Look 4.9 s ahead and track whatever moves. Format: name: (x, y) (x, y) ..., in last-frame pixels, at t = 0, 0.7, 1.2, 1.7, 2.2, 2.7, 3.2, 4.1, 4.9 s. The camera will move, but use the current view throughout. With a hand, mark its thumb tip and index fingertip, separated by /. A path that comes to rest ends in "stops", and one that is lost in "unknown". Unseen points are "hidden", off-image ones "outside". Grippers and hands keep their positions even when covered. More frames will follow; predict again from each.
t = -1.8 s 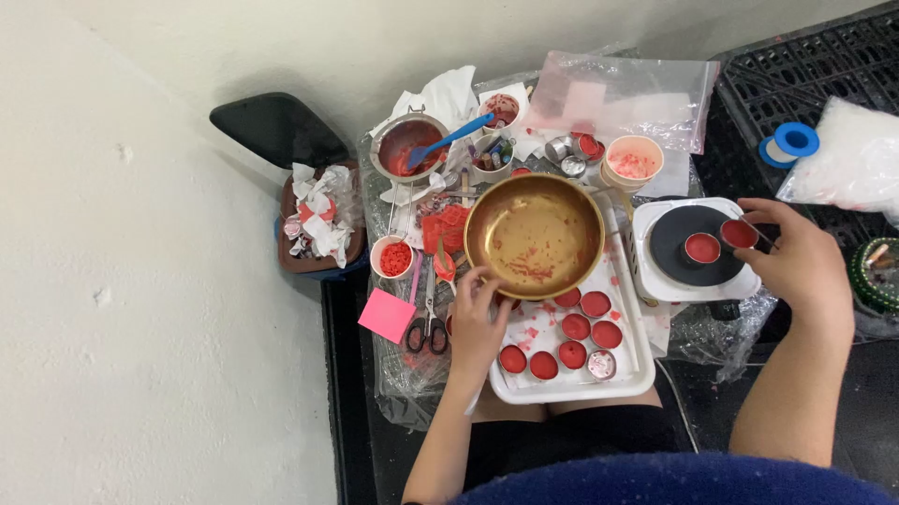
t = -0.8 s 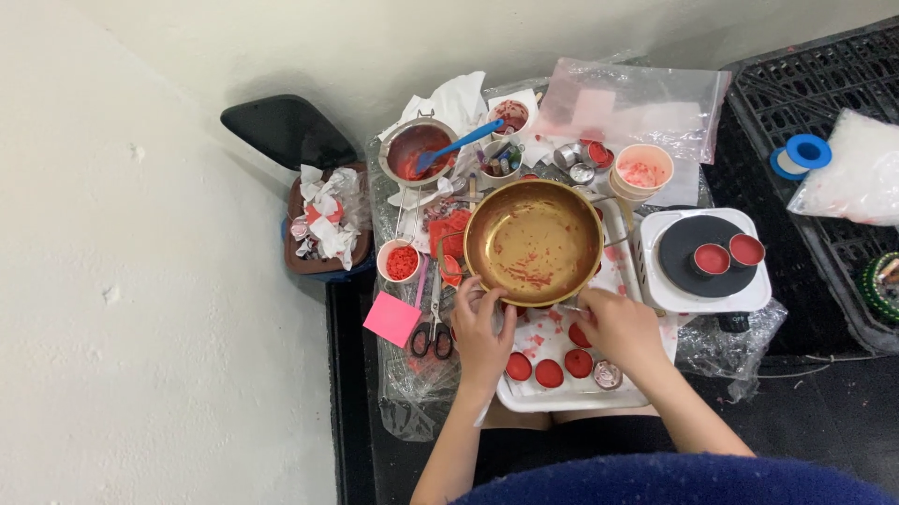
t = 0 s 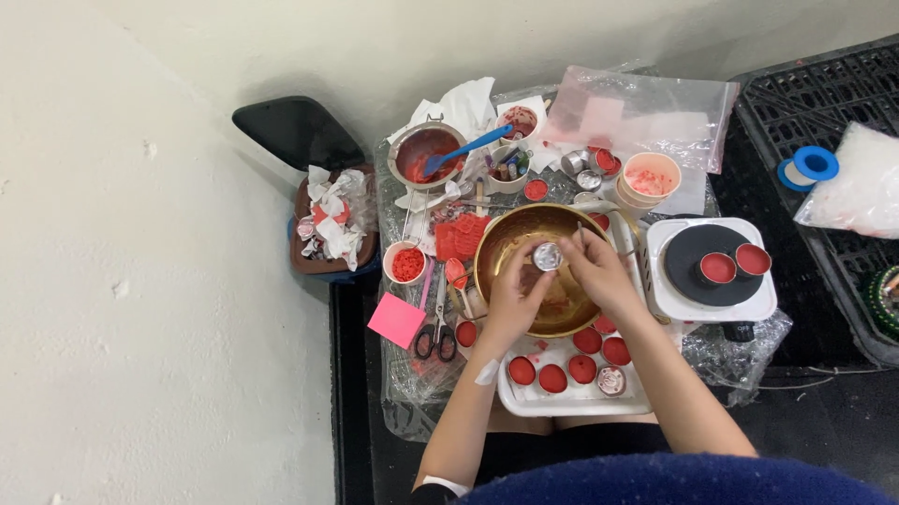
red tealight in metal cup: (546, 257) (522, 246) (512, 256) (512, 259) (519, 258) (513, 257) (519, 258) (511, 257) (525, 259)
thin metal scraping tool: (580, 236) (548, 261) (545, 259) (545, 259) (553, 258) (551, 257) (551, 258) (546, 257) (622, 243)
left hand: (553, 275)/(542, 239) (520, 258)/(510, 222) (501, 250)/(503, 242) (511, 260)/(490, 252) (521, 262)/(500, 243) (514, 260)/(501, 249) (518, 261)/(507, 248) (521, 265)/(518, 243) (531, 266)/(528, 244)
right hand: (557, 247)/(579, 256) (549, 270)/(541, 258) (548, 269)/(543, 254) (544, 271)/(540, 254) (547, 267)/(543, 249) (551, 266)/(546, 249) (548, 266)/(543, 252) (552, 266)/(547, 251) (622, 258)/(613, 265)

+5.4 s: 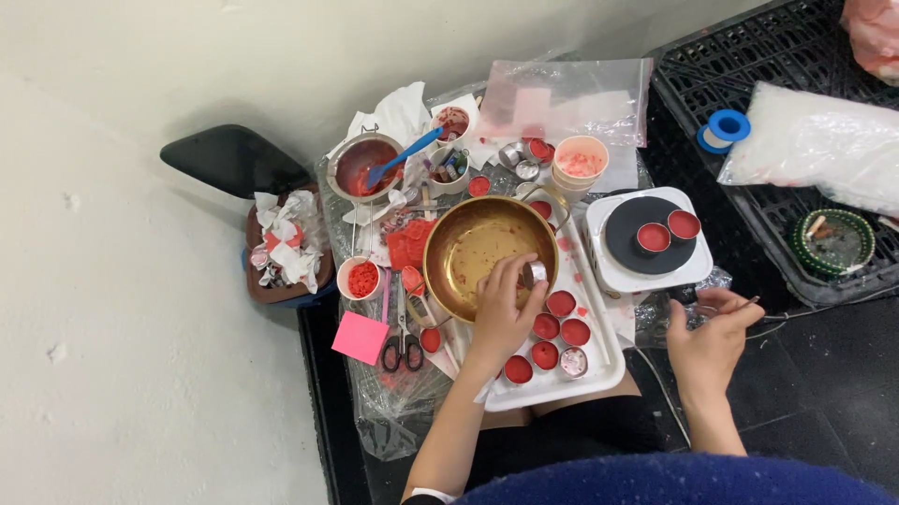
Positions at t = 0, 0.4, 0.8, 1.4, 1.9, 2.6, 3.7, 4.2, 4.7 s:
red tealight in metal cup: (683, 224) (683, 224) (683, 224) (664, 230) stops
red tealight in metal cup: (535, 274) (536, 272) (533, 271) (531, 271) (507, 261) (466, 243) (467, 254) (473, 256) (477, 269)
thin metal scraping tool: (737, 307) (747, 298) (750, 290) (695, 218) (550, 214) (495, 245) (494, 252) stops
left hand: (544, 286)/(532, 256) (545, 285)/(533, 257) (542, 283)/(530, 257) (539, 282)/(528, 257) (515, 271)/(504, 247) (452, 247)/(459, 227) (460, 254)/(466, 236) (461, 255)/(472, 245) (454, 258)/(479, 273)
right hand: (673, 304)/(722, 300) (700, 299)/(727, 304) (708, 292)/(736, 298) (676, 224)/(693, 235) (552, 227)/(555, 218) (499, 248)/(494, 239) (494, 256)/(491, 246) (495, 250)/(490, 244) (492, 259)/(487, 252)

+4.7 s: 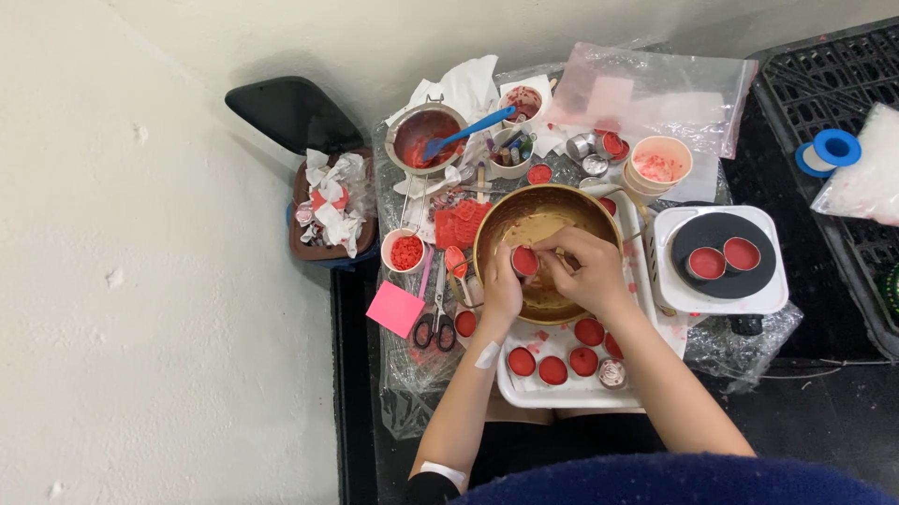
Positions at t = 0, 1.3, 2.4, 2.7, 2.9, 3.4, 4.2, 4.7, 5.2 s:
red tealight in metal cup: (524, 261) (546, 327) stops
red tealight in metal cup: hidden hidden (515, 361) (540, 233) (532, 222) (530, 227) (530, 232) stops
thin metal scraping tool: (548, 251) (604, 288) (599, 291) (587, 272) (579, 260) (561, 232) (554, 243) stops
left hand: (502, 246)/(524, 264) (548, 342)/(537, 313) (521, 395)/(528, 352) (550, 251)/(540, 215) (540, 234)/(529, 202) (535, 236)/(530, 210) (530, 251)/(533, 214) (534, 247)/(530, 216) (539, 246)/(536, 221)
right hand: (545, 253)/(541, 245) (597, 298)/(598, 276) (576, 305)/(595, 273) (558, 222)/(554, 226) (561, 228)/(552, 225) (559, 237)/(553, 222) (549, 249)/(546, 240) stops

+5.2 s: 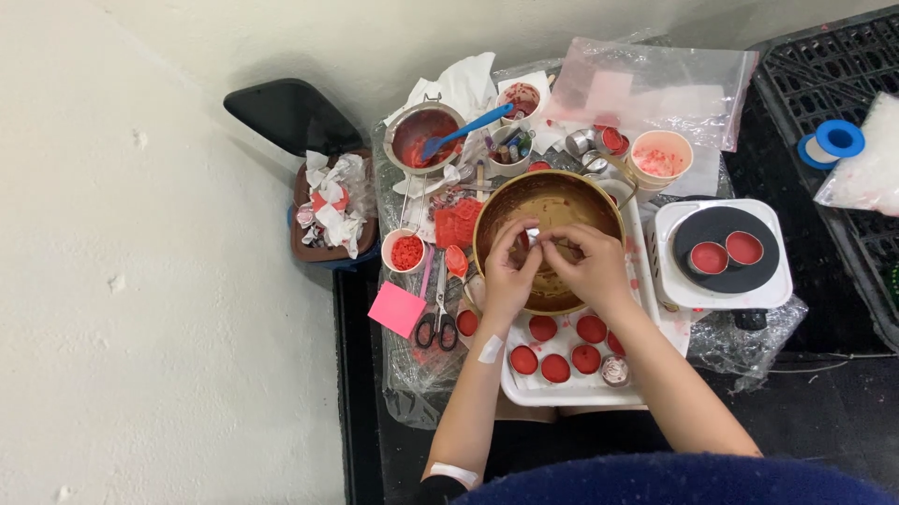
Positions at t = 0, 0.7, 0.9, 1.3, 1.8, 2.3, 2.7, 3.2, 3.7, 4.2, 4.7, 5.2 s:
gold metal pan: (548, 243) (548, 243) (548, 243) (548, 243) (557, 263) (558, 288) stops
red tealight in metal cup: (530, 237) (529, 239) (522, 235) (527, 237) (506, 239) (540, 279) (552, 286) (556, 278) (641, 323) (550, 290) (545, 288) (542, 295)
thin metal scraping tool: (549, 238) (551, 236) (553, 233) (553, 235) (557, 231) (581, 299) (585, 301) (584, 291) (584, 285) (583, 280) (570, 284) (565, 288)
left hand: (538, 247)/(535, 222) (541, 251)/(530, 215) (534, 249)/(516, 222) (530, 252)/(513, 225) (503, 248)/(502, 223) (557, 294)/(540, 261) (549, 309)/(537, 269) (552, 307)/(543, 282) (531, 331)/(508, 304) (564, 309)/(548, 272) (558, 307)/(540, 276) (550, 310)/(540, 282)
right hand: (545, 245)/(543, 235) (548, 244)/(546, 233) (552, 241)/(551, 228) (546, 243)/(544, 230) (566, 241)/(550, 221) (572, 310)/(573, 301) (555, 303)/(561, 266) (554, 296)/(562, 264) (631, 334)/(646, 305) (579, 295)/(582, 277) (571, 288)/(566, 281) (574, 295)/(561, 281)

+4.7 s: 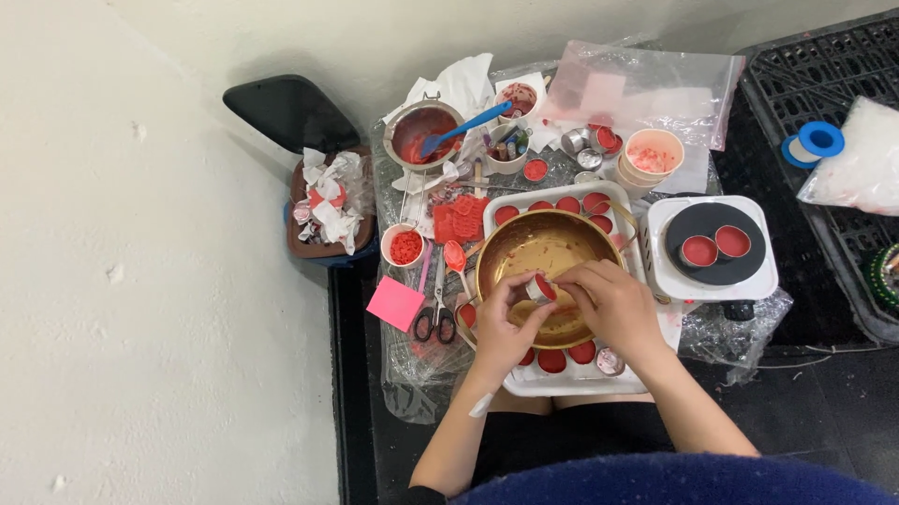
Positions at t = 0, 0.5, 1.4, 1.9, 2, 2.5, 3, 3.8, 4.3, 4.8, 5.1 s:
gold metal pan: (551, 279) (551, 279) (551, 279) (551, 279) (551, 279) (560, 289) (554, 284) (565, 298) stops
red tealight in metal cup: (541, 288) (538, 295) (520, 297) (540, 314) (566, 321) (657, 349) (630, 353) (628, 367) stops
thin metal scraping tool: (565, 283) (560, 288) (563, 282) (614, 293) hidden hidden hidden (486, 249) hidden hidden hidden
black-handled scissors: (437, 303) (437, 303) (437, 303) (437, 303) (437, 303) (437, 303) (437, 303) (437, 303) (415, 298) (472, 230) (509, 233)
left hand: (553, 306)/(535, 276) (546, 309)/(536, 282) (508, 289)/(529, 276) (553, 334)/(528, 285) (581, 345)/(557, 292) (577, 355)/(569, 315) (580, 353)/(565, 344) (438, 322)/(423, 307) (439, 313)/(421, 307) (480, 247)/(475, 240) (505, 253)/(505, 243)
right hand: (566, 288)/(561, 281) (569, 294)/(556, 281) (574, 293)/(554, 276) (590, 303)/(604, 295) (588, 333)/(595, 302) (648, 367)/(660, 332) (630, 376)/(633, 337) (494, 264)/(486, 242) (466, 254)/(462, 228) (491, 273)/(487, 242) (513, 262)/(515, 223)

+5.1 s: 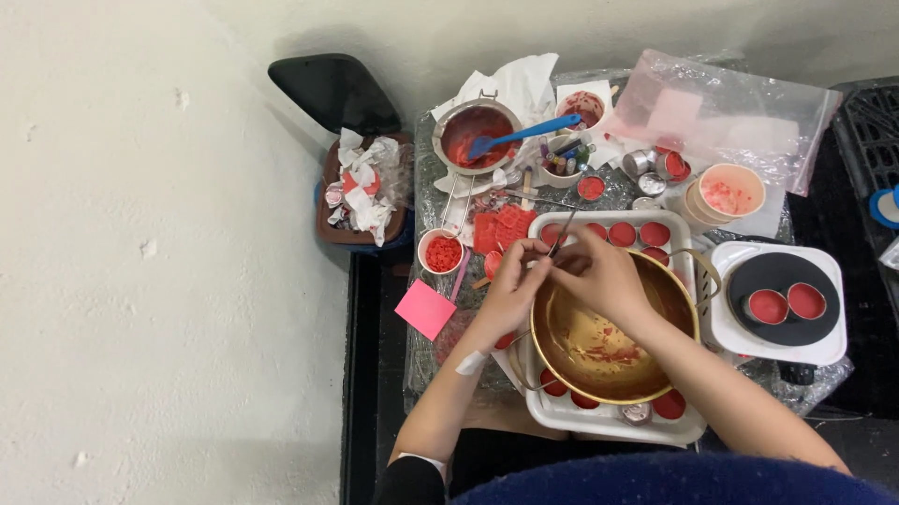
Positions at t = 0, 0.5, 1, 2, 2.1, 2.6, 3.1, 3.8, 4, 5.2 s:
black-handled scissors: (558, 243) (606, 247) (655, 290) (644, 274) (647, 272) (631, 273) stops
small paper cup of red wax bits: (441, 252) (441, 252) (441, 252) (441, 252) (441, 252) (441, 252) (441, 252) (441, 252) (441, 252) (469, 290)
left hand: (546, 262)/(546, 251) (505, 233)/(504, 217) (591, 319)/(588, 288) (570, 308)/(574, 301) (570, 307)/(572, 302) (580, 310)/(579, 302) (578, 310)/(577, 308) (569, 302)/(573, 299) (564, 303)/(567, 298) (479, 318)/(468, 298)
right hand: (552, 272)/(560, 231) (585, 284)/(582, 250) (608, 316)/(619, 289) (609, 303)/(621, 279) (610, 301)/(623, 276) (597, 308)/(609, 278) (592, 314)/(602, 284) (596, 311)/(605, 281) (596, 311)/(606, 282) (595, 305)/(605, 275)

